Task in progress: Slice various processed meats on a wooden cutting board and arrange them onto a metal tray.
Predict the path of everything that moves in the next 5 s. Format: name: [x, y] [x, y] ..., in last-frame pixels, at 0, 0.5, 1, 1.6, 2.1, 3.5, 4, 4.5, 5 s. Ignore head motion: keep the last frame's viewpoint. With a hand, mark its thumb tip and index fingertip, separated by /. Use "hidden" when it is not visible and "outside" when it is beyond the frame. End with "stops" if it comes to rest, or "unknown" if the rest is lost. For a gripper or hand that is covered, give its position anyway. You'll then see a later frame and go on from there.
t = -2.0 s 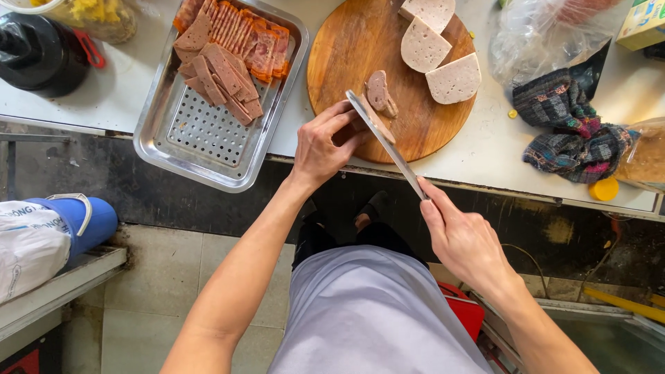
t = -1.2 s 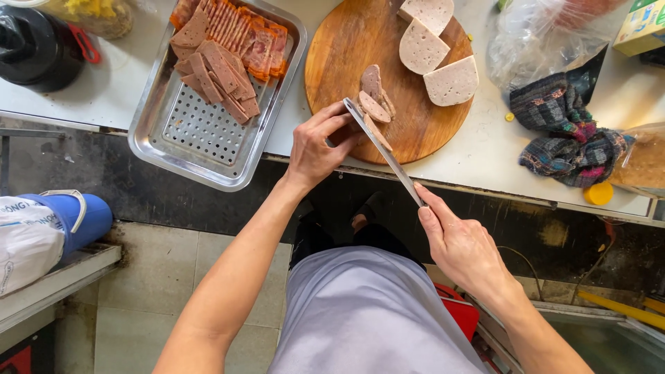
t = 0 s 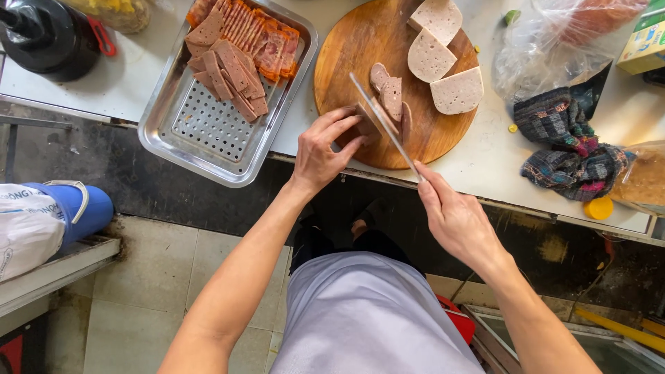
wooden-handled kitchen knife: [396, 142] [385, 148] [398, 170] [387, 131] [392, 167] [379, 150] [376, 143] [383, 153] [375, 141]
left hand: [361, 139]/[357, 118] [358, 142]/[355, 121] [360, 141]/[355, 120] [357, 141]/[351, 121] [354, 139]/[349, 119] [351, 138]/[346, 120] [352, 141]/[343, 118] stops
right hand: [421, 184]/[419, 163] [412, 187]/[410, 166] [425, 213]/[423, 187] [413, 168]/[409, 148] [421, 209]/[417, 185] [409, 187]/[402, 166] [408, 181]/[404, 164] [415, 192]/[411, 173] [405, 176]/[401, 160]

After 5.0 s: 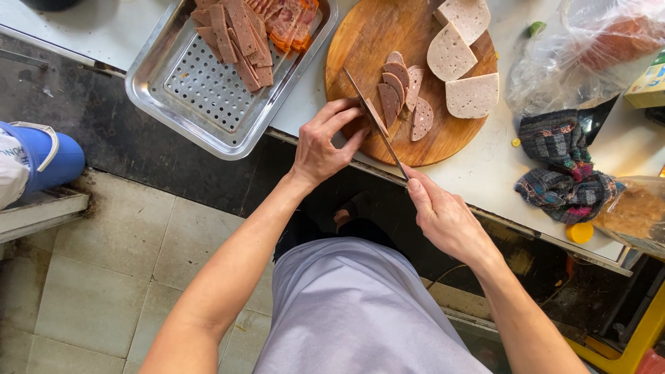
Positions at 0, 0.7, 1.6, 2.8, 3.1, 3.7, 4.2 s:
wooden-handled kitchen knife: [387, 142] [407, 126] [415, 195] [337, 93] [370, 97] [525, 130] [451, 114]
brown sausage piece, sliced: [392, 102] [393, 92] [406, 85] [204, 28] [209, 23] [219, 26] [219, 26]
pale pork loaf block: [450, 54] [450, 54] [450, 54] [450, 54] [450, 54] [463, 40] [343, 161]
left hand: [364, 131]/[361, 110] [369, 84]/[363, 52] [428, 100]/[398, 37] [250, 6]/outside [288, 37]/outside [442, 63]/[471, 40] [381, 50]/[378, 31]
right hand: [411, 181]/[407, 166] [415, 170]/[426, 143] [425, 220]/[407, 215] [358, 112]/[342, 115] [389, 113]/[372, 117] [526, 163]/[506, 147] [462, 141]/[445, 135]

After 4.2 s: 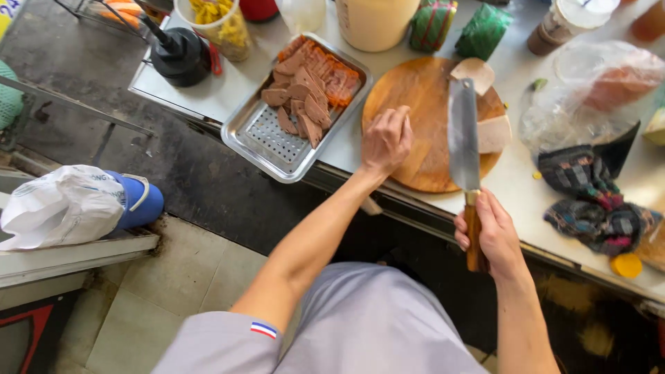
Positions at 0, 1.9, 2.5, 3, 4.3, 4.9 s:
wooden-handled kitchen knife: [468, 171] hidden hidden hidden [495, 255] [495, 255]
pale pork loaf block: [371, 206] hidden [315, 222] [293, 266] [556, 348] [465, 281]
dark plaid cloth: [592, 199] [592, 199] [592, 199] [592, 199] [592, 199] [585, 305]
left hand: [408, 120]/[406, 107] [337, 232]/[336, 224] [307, 225]/[305, 215] [267, 296]/[281, 250] [575, 342]/[601, 361] [468, 273]/[487, 280]

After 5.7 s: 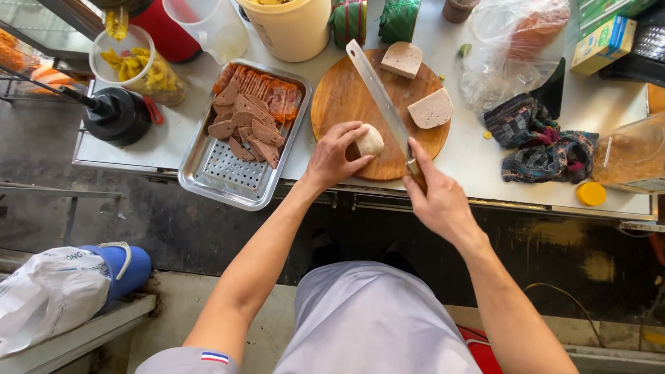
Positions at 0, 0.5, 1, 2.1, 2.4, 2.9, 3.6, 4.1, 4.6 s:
wooden-handled kitchen knife: [395, 125] [392, 167] [392, 170] [393, 166] [393, 169] [395, 173] [392, 169] [382, 154] [374, 147]
pale pork loaf block: [368, 141] [368, 134] [368, 138] [371, 136] [369, 137] [371, 136] [373, 130] [368, 129] [368, 126]
right hand: [407, 177]/[414, 137] [405, 201]/[409, 178] [409, 203]/[413, 183] [412, 202]/[414, 183] [412, 204]/[413, 187] [417, 212]/[418, 195] [415, 206]/[415, 190] [404, 188]/[403, 173] [398, 179]/[397, 166]

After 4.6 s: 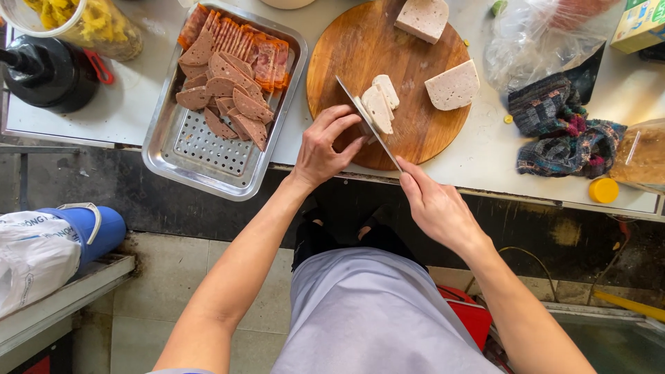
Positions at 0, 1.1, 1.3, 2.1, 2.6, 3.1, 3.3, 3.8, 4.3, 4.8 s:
wooden-handled kitchen knife: [381, 142] [374, 131] [384, 140] [382, 153] [384, 159] [369, 137] [370, 133] [394, 134] [393, 162] [416, 163]
pale pork loaf block: [372, 110] [373, 108] [371, 115] [372, 115] [374, 117] [375, 113] [376, 112] [369, 100] [376, 101] [379, 98]
left hand: [362, 141]/[357, 118] [359, 140]/[355, 119] [359, 141]/[353, 118] [359, 142]/[352, 118] [360, 143]/[353, 120] [359, 145]/[353, 122] [357, 141]/[350, 119] [367, 111]/[375, 101] [362, 90]/[367, 77] [401, 94]/[364, 62]
right hand: [407, 181]/[404, 161] [399, 167]/[395, 151] [410, 175]/[407, 161] [408, 192]/[406, 176] [408, 197]/[407, 181] [394, 174]/[392, 162] [398, 168]/[394, 157] [408, 174]/[412, 143] [412, 201]/[410, 167] [433, 186]/[414, 179]

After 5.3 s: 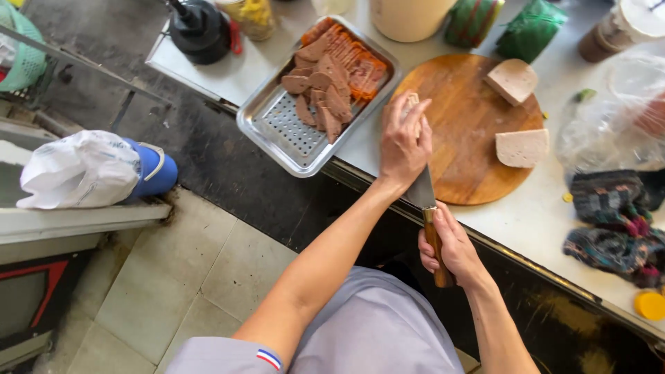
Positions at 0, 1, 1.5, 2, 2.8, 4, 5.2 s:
wooden-handled kitchen knife: [424, 197] [538, 201] [533, 187] [471, 192] [468, 166] [472, 213] [467, 191]
pale pork loaf block: [414, 112] [301, 114] stops
pale pork loaf block: [512, 81] [527, 94] [470, 153] [462, 157] [456, 151] [464, 163] [463, 158]
left hand: [422, 122]/[424, 101] [533, 114]/[517, 72] [472, 173]/[477, 127] [451, 178]/[451, 153] [449, 182]/[455, 155] [450, 184]/[448, 159] [446, 183]/[446, 155]
right hand: [434, 211]/[416, 201] [547, 235]/[526, 220] [520, 231]/[529, 206] [472, 233]/[486, 211] [476, 207]/[484, 187] [484, 257]/[487, 237] [478, 232]/[483, 210]

